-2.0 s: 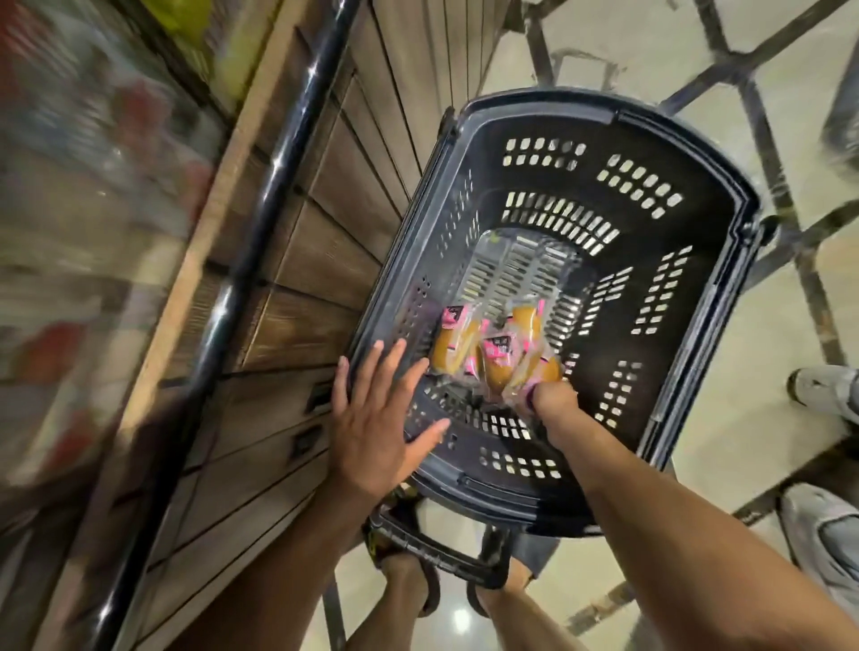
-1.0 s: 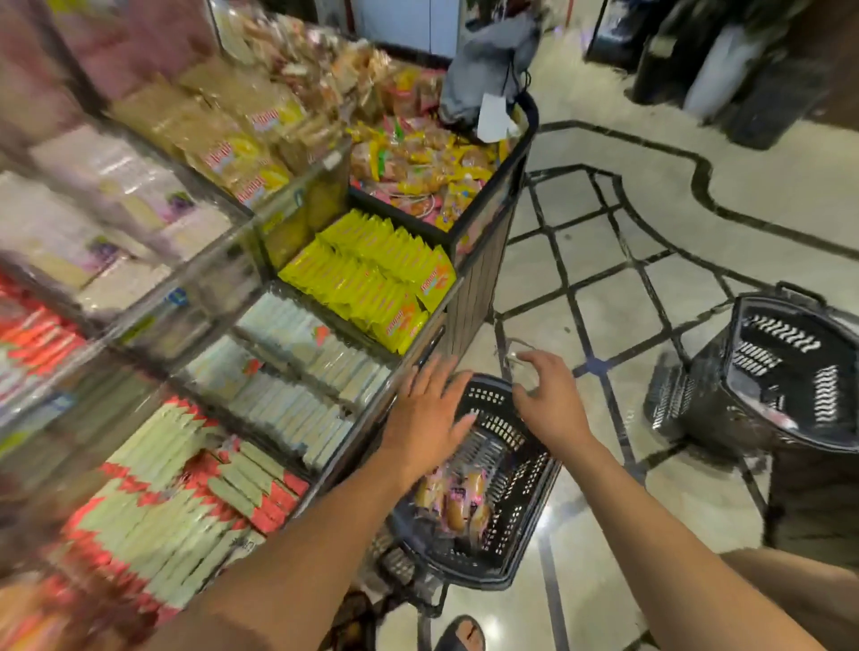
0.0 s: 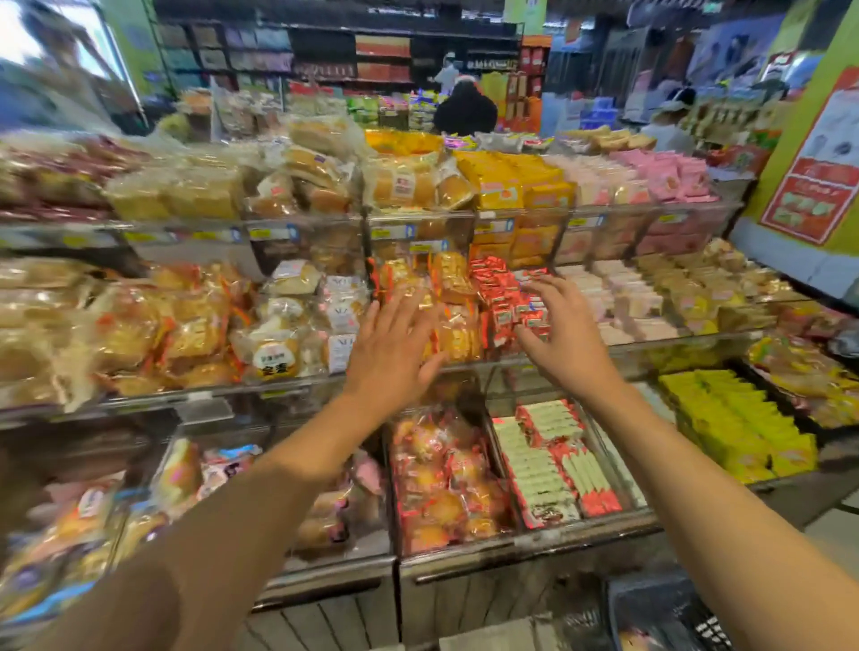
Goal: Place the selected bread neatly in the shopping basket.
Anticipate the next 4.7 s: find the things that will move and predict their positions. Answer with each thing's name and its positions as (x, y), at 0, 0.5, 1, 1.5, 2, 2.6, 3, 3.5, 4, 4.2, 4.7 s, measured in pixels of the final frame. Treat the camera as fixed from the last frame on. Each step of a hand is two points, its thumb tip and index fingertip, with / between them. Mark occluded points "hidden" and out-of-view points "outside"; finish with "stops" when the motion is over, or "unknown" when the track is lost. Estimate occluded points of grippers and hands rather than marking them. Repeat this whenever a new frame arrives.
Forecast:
bread pack with pink and black label: (319, 533) (319, 533) (319, 533) (310, 537) (317, 509) (293, 506) (254, 548) (238, 561) (228, 542) (238, 528) (362, 515)
bread pack with pink and black label: (329, 503) (329, 503) (329, 503) (329, 503) (329, 503) (329, 503) (315, 508) (315, 520) (321, 493) (336, 485) (459, 500)
left hand: (442, 352)/(437, 303) (266, 441)/(258, 396) (283, 520)/(274, 498) (280, 539)/(270, 509) (274, 510)/(263, 495) (283, 483)/(293, 487) (243, 518)/(243, 522) (228, 532)/(227, 531) (221, 514)/(224, 511) (231, 503)/(237, 500) (358, 503)/(366, 494)
right hand: (518, 329)/(526, 291) (336, 408)/(325, 390) (345, 518)/(342, 509) (326, 538)/(329, 515) (328, 500)/(334, 497) (303, 489)/(304, 498) (315, 502)/(318, 497) (319, 503)/(320, 489) (296, 493)/(319, 485) (309, 480)/(330, 478) (442, 494)/(452, 496)

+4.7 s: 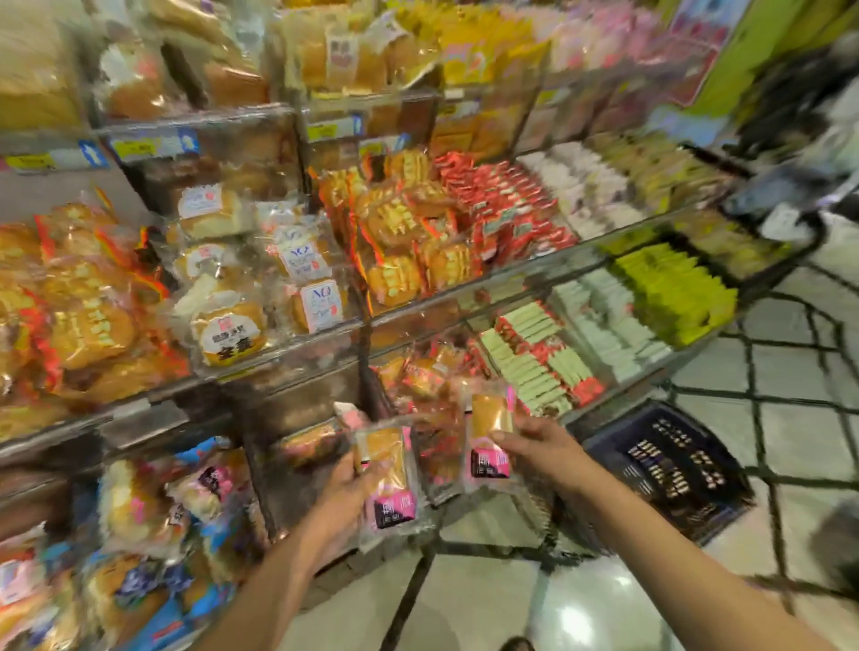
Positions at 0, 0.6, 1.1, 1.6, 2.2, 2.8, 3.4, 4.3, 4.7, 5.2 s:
bread pack with pink and black label: (388, 477) (705, 446) (704, 413) (628, 450) (596, 470) (624, 517) (628, 512) (799, 428) hidden hidden
bread pack with pink and black label: (489, 432) (754, 477) (758, 477) (664, 498) (600, 502) (599, 497) (599, 497) (599, 497) hidden hidden
left hand: (389, 470)/(390, 455) (683, 440)/(666, 431) (701, 416)/(689, 411) (640, 444)/(626, 443) (612, 460)/(607, 456) (641, 509)/(629, 504) (643, 507)/(624, 493) (846, 291)/(852, 250) (755, 222)/(759, 161) (491, 302)/(473, 242)
right hand: (489, 438)/(489, 433) (782, 476)/(769, 476) (776, 468)/(770, 473) (672, 488)/(673, 497) (618, 499)/(615, 506) (708, 517)/(728, 511) (709, 517)/(722, 511) outside (854, 192)/outside (585, 235)/(573, 188)

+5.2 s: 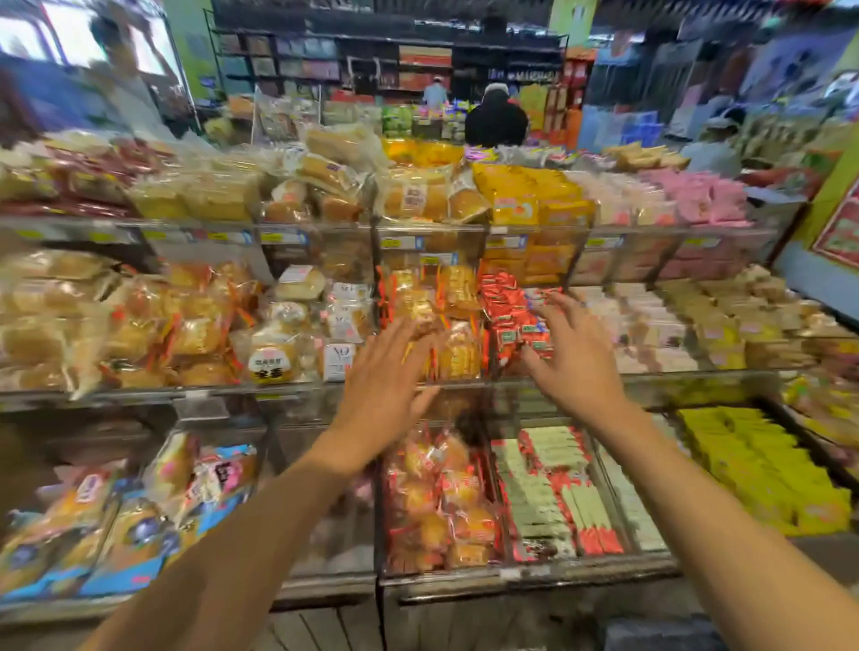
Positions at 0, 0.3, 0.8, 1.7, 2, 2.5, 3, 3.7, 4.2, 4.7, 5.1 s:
bread pack with pink and black label: hidden hidden (313, 478) (313, 478) (313, 478) (307, 476) (311, 508) (310, 496) (215, 507) outside outside
pink and red bun pack with white label: hidden (357, 476) (357, 476) (349, 496) (316, 483) (266, 510) (236, 525) (220, 516) (92, 568) outside outside
left hand: (437, 387)/(431, 335) (308, 448)/(305, 396) (276, 486)/(273, 451) (270, 480)/(263, 457) (291, 465)/(287, 457) (262, 485)/(268, 490) (231, 498)/(232, 501) (211, 486)/(217, 493) (71, 548)/(92, 547) outside outside
right hand: (526, 352)/(535, 313) (386, 400)/(396, 368) (330, 478)/(341, 475) (341, 479)/(347, 475) (330, 461)/(326, 454) (298, 458)/(304, 462) (308, 484)/(316, 483) (308, 479)/(308, 477) (200, 495)/(186, 494) outside outside

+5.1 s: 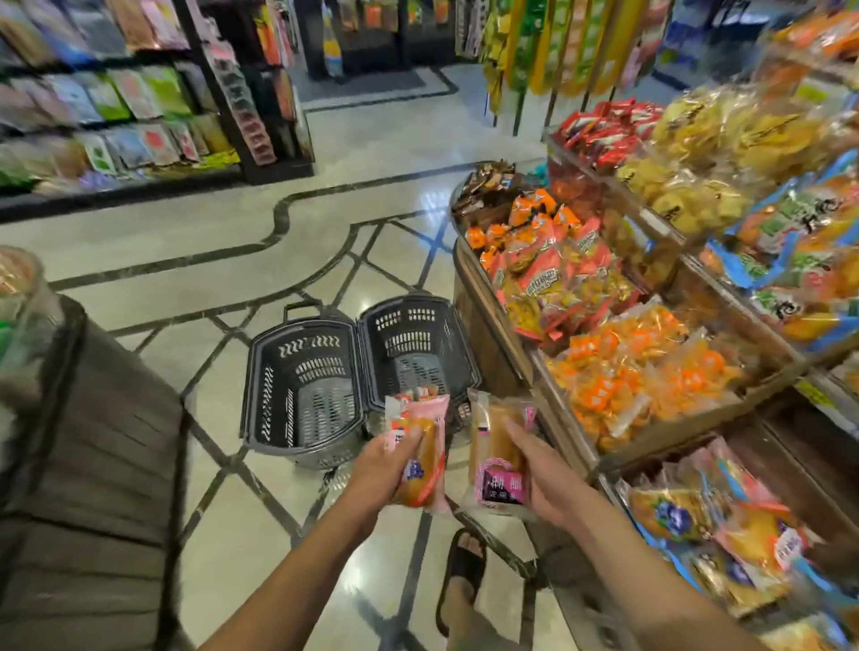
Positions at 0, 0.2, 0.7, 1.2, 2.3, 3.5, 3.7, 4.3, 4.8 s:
bread pack with pink and black label: (501, 455) (479, 388) (446, 319) (448, 332) (443, 323) (605, 422) outside hidden hidden
pink and red bun pack with white label: (417, 451) (400, 385) (379, 312) (399, 336) (411, 362) hidden hidden hidden hidden
left hand: (421, 424)/(421, 433) (400, 359)/(402, 373) (369, 295)/(383, 310) (398, 335)/(397, 338) (413, 358)/(406, 368) (564, 413)/(605, 398) (633, 627)/(698, 622) unknown
right hand: (498, 426)/(487, 430) (475, 362)/(465, 372) (444, 298)/(438, 314) (446, 326)/(442, 328) (443, 311)/(439, 319) (618, 379)/(626, 421) (724, 650)/outside unknown

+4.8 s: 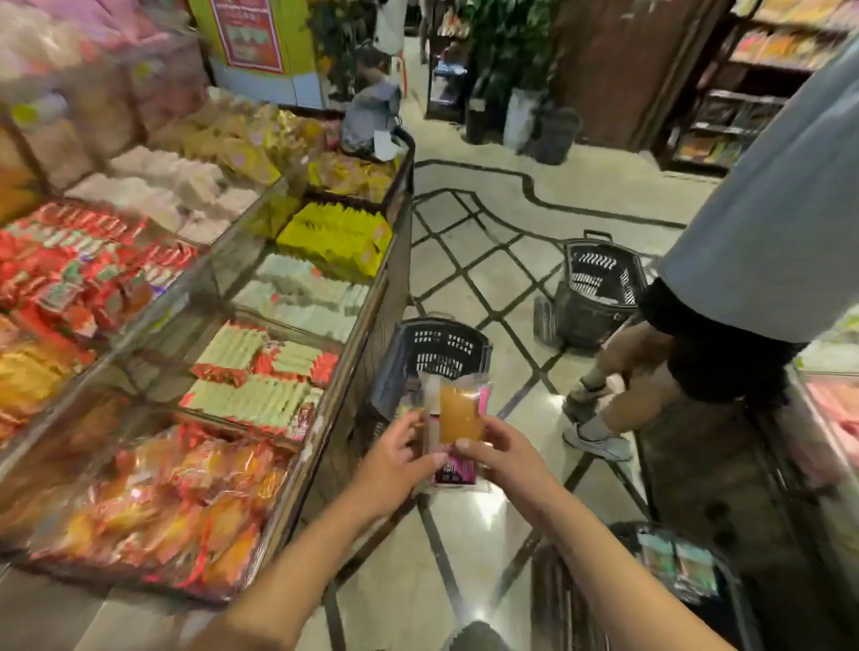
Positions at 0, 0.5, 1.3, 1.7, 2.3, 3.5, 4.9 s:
bread pack with pink and black label: (458, 430) (461, 333) (426, 415) (428, 410) (436, 333) hidden hidden
left hand: (449, 463)/(434, 425) (463, 345)/(445, 336) (403, 414)/(394, 398) (406, 408)/(398, 395) (435, 308)/(429, 292) (153, 450)/(79, 434) outside
right hand: (451, 442)/(457, 421) (459, 339)/(464, 337) (427, 413)/(433, 417) (433, 413)/(437, 414) (457, 303)/(461, 302) (217, 325)/(187, 295) outside

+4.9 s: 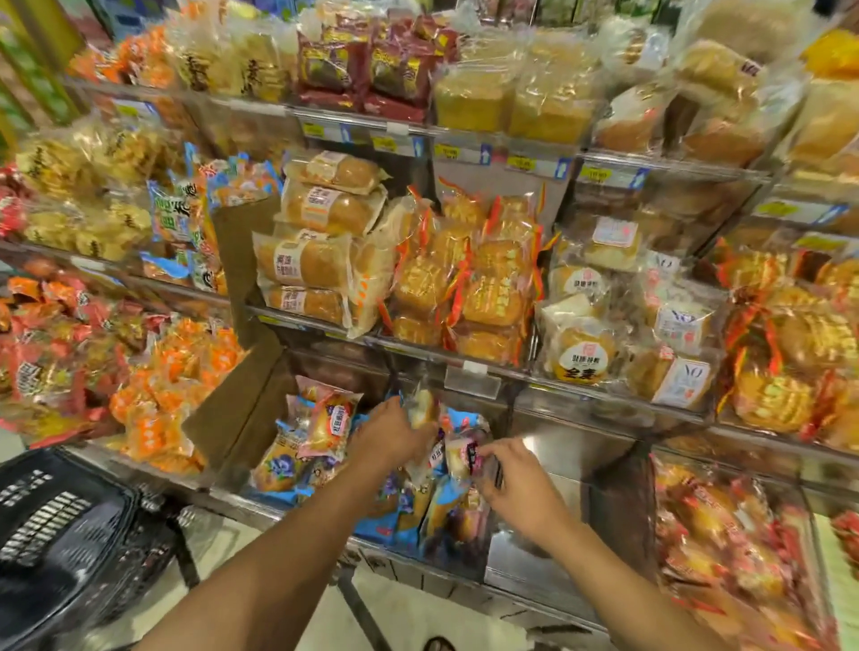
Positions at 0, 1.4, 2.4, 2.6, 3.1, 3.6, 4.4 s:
bread pack with pink and black label: (420, 413) (291, 480) (265, 466) (234, 482) outside outside outside
pink and red bun pack with white label: hidden hidden (331, 423) (301, 450) (44, 564) outside outside
left hand: (439, 421)/(398, 405) (292, 499)/(297, 498) (278, 453)/(269, 442) (241, 453)/(252, 448) (23, 572)/(39, 555) outside outside
right hand: (476, 482)/(477, 451) (406, 451)/(409, 451) (341, 381)/(346, 387) (304, 389)/(309, 403) (45, 510)/(52, 516) outside outside

